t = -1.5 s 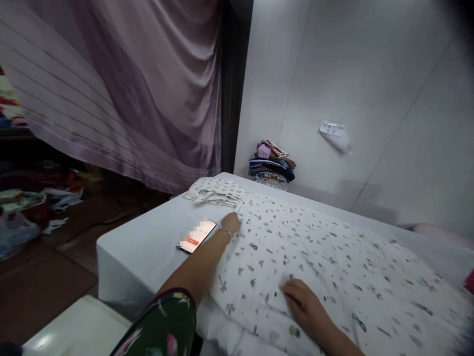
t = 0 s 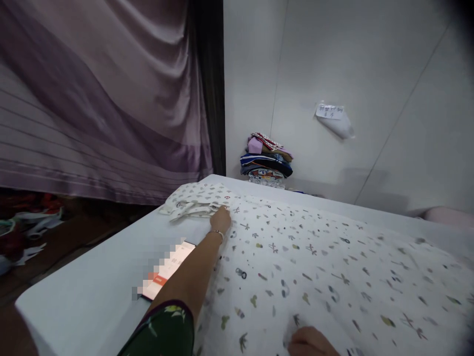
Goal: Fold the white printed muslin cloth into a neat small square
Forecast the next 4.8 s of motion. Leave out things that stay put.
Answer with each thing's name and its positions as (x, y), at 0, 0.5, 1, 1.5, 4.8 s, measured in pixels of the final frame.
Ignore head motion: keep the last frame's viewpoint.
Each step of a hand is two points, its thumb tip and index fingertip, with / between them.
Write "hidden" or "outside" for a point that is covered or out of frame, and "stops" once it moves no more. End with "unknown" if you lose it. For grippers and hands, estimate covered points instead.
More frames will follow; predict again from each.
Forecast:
white printed muslin cloth: (318, 272) (317, 270) (324, 287) (365, 345) (353, 271)
left hand: (228, 211)/(225, 211) (236, 203)/(232, 204) (225, 214)/(225, 220) (187, 323)/(184, 319) (363, 282)/(348, 275)

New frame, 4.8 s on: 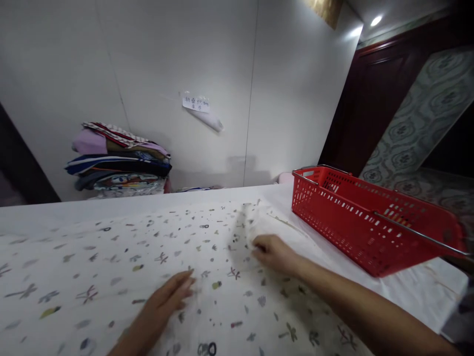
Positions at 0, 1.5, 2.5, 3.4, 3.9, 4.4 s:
white printed muslin cloth: (178, 277) (161, 279) (190, 285) (197, 278) stops
right hand: (259, 257)/(255, 257) (256, 221)/(252, 221) (271, 209)/(268, 210) (230, 210)/(228, 210) (226, 211)/(224, 209) (225, 207)/(225, 206)

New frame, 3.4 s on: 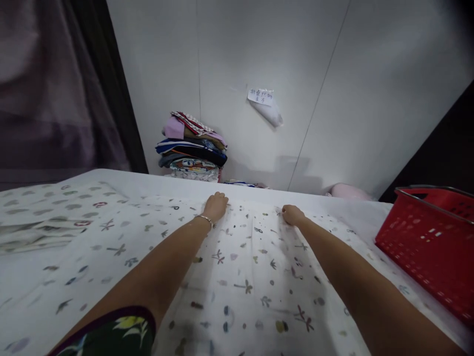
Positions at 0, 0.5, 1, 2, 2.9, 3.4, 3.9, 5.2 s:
white printed muslin cloth: (244, 282) (244, 280) (246, 281) (244, 279) (246, 280) (248, 280) (248, 280) (225, 272)
left hand: (224, 205)/(227, 206) (222, 201)/(223, 201) (222, 201)/(222, 200) (222, 200)/(223, 193) (248, 217)/(247, 210) (245, 243)/(244, 229) (245, 258)/(245, 240) (136, 207)/(125, 209)
right hand: (286, 215)/(282, 214) (282, 215)/(278, 212) (282, 210)/(281, 209) (282, 208)/(281, 202) (252, 216)/(254, 209) (262, 207)/(260, 209) (264, 200)/(260, 197) (237, 245)/(244, 230)

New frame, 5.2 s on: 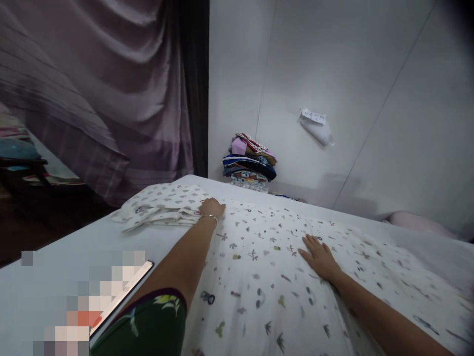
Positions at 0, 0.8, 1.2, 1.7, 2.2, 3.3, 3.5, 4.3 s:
white printed muslin cloth: (293, 272) (301, 286) (304, 291) (307, 294) (306, 276) (306, 280) (305, 278) (312, 291)
left hand: (224, 204)/(216, 205) (225, 198)/(216, 198) (256, 241)/(250, 227) (315, 308)/(301, 276) (296, 310)/(299, 281) (295, 311)/(299, 281) (296, 310)/(299, 280) (312, 309)/(302, 278)
right hand: (301, 251)/(303, 239) (288, 241)/(293, 230) (330, 268)/(329, 253) outside unknown

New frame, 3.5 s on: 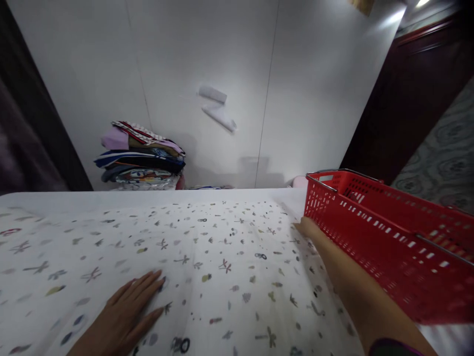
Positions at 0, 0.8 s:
white printed muslin cloth: (176, 275) (172, 288)
left hand: (154, 317)/(163, 283) (162, 309)/(167, 278)

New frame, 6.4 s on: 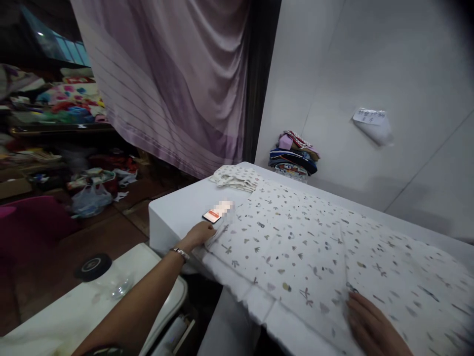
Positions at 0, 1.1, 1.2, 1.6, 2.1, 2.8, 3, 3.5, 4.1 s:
white printed muslin cloth: (337, 259) (327, 248) (328, 249) (331, 250) stops
left hand: (213, 231)/(211, 235) (216, 226)/(208, 235) (217, 227)/(209, 233) (216, 224)/(210, 234) (215, 228)/(207, 235) (226, 222)/(228, 221) (225, 222)/(229, 220) (225, 220)/(230, 217) (240, 224)/(240, 218)

